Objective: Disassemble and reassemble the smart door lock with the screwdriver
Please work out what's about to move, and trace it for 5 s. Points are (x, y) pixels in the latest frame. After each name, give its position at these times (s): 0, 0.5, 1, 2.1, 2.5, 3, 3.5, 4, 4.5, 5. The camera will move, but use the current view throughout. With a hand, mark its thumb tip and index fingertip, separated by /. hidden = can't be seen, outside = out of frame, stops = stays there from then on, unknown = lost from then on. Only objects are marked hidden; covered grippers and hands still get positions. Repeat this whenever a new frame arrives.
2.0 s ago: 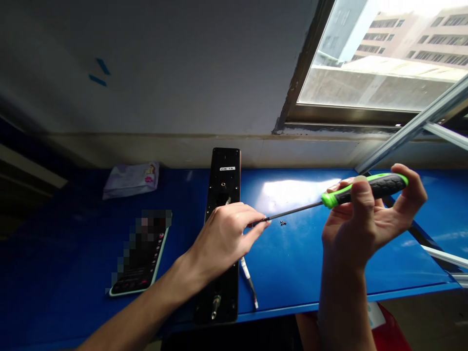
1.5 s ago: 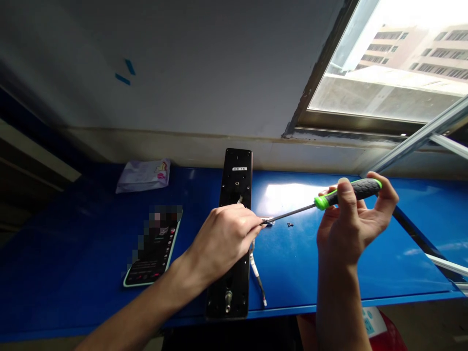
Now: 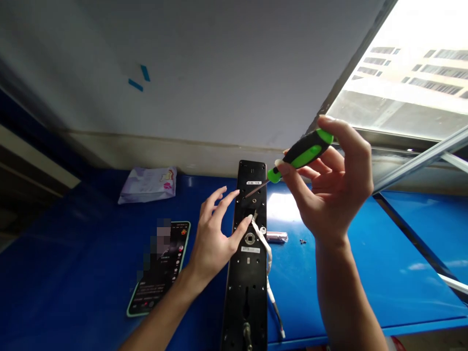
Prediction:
green and black screwdriver: (291, 163) (264, 164) (251, 171) (250, 175) (250, 176) (257, 174) (263, 183) (261, 187) (261, 190) (288, 191)
small black screw: (244, 198) hidden hidden hidden hidden hidden hidden hidden hidden (241, 208)
left hand: (246, 216)/(238, 193) (241, 219)/(238, 199) (241, 218)/(239, 198) (243, 211)/(242, 202) (244, 212)/(243, 211) (244, 213)/(243, 210) (244, 213)/(244, 209) (242, 214)/(234, 197) (242, 214)/(237, 204) (244, 212)/(245, 203)
right hand: (282, 171)/(315, 123) (255, 178)/(280, 127) (247, 182)/(256, 137) (259, 176)/(257, 140) (253, 176)/(252, 146) (244, 171)/(258, 152) (255, 179)/(257, 175) (259, 190)/(251, 164) (260, 189)/(249, 170) (279, 193)/(279, 165)

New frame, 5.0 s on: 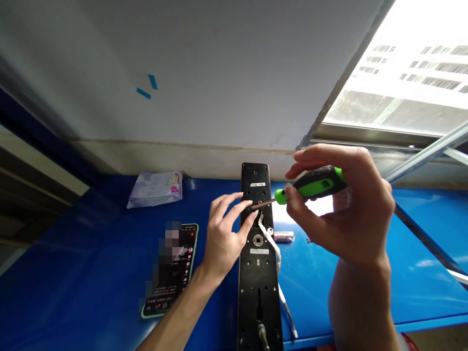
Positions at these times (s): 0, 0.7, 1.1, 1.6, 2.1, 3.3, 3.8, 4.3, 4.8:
green and black screwdriver: (300, 189) (339, 184) (337, 183) (313, 179) (306, 175) (309, 178) (302, 175) (300, 180) (302, 182)
small black screw: (251, 208) (269, 224) hidden hidden hidden hidden hidden hidden hidden
left hand: (252, 212)/(252, 203) (268, 223)/(267, 225) (272, 218)/(269, 205) (268, 213)/(267, 196) (259, 209)/(249, 186) (261, 212)/(251, 189) stops
right hand: (289, 191)/(291, 165) (311, 195)/(351, 147) (318, 195)/(345, 148) (301, 185)/(303, 157) (307, 175)/(305, 137) (310, 174)/(318, 146) (314, 172)/(306, 143) (299, 183)/(298, 155) (301, 190)/(306, 164)

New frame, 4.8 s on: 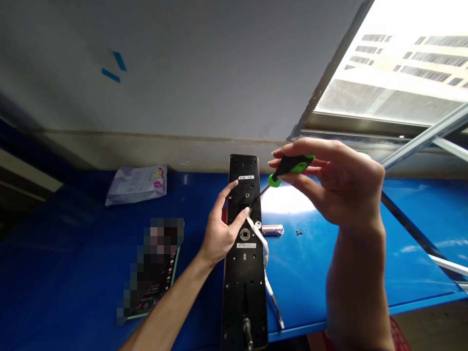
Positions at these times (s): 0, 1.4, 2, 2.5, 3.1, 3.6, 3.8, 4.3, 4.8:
green and black screwdriver: (282, 173) (317, 174) (322, 197) (352, 201) (345, 201) (339, 200) (337, 199) (352, 200) (356, 202)
left hand: (249, 208)/(238, 182) (251, 207)/(240, 180) (278, 212)/(290, 202) unknown
right hand: (283, 182)/(285, 151) (305, 181)/(312, 150) (316, 200)/(321, 188) (342, 201)/(345, 196) (339, 202)/(342, 196) (330, 202)/(335, 196) (329, 201)/(334, 195) (345, 203)/(347, 196) (352, 206)/(350, 198)

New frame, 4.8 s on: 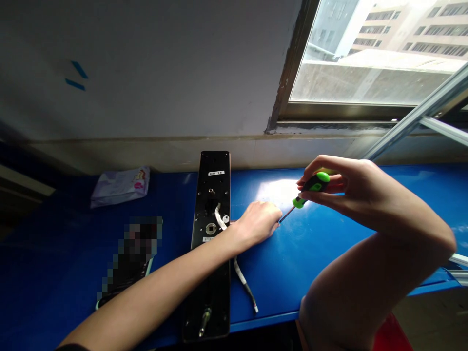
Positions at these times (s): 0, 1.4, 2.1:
green and black screwdriver: (306, 193) (306, 188) (302, 175)
small black screw: hidden (271, 222) (255, 215)
left hand: (278, 223)/(275, 227) (264, 221)/(263, 224) (247, 218)/(250, 221)
right hand: (297, 197)/(305, 189) (301, 190)/(306, 182) (298, 165)/(310, 151)

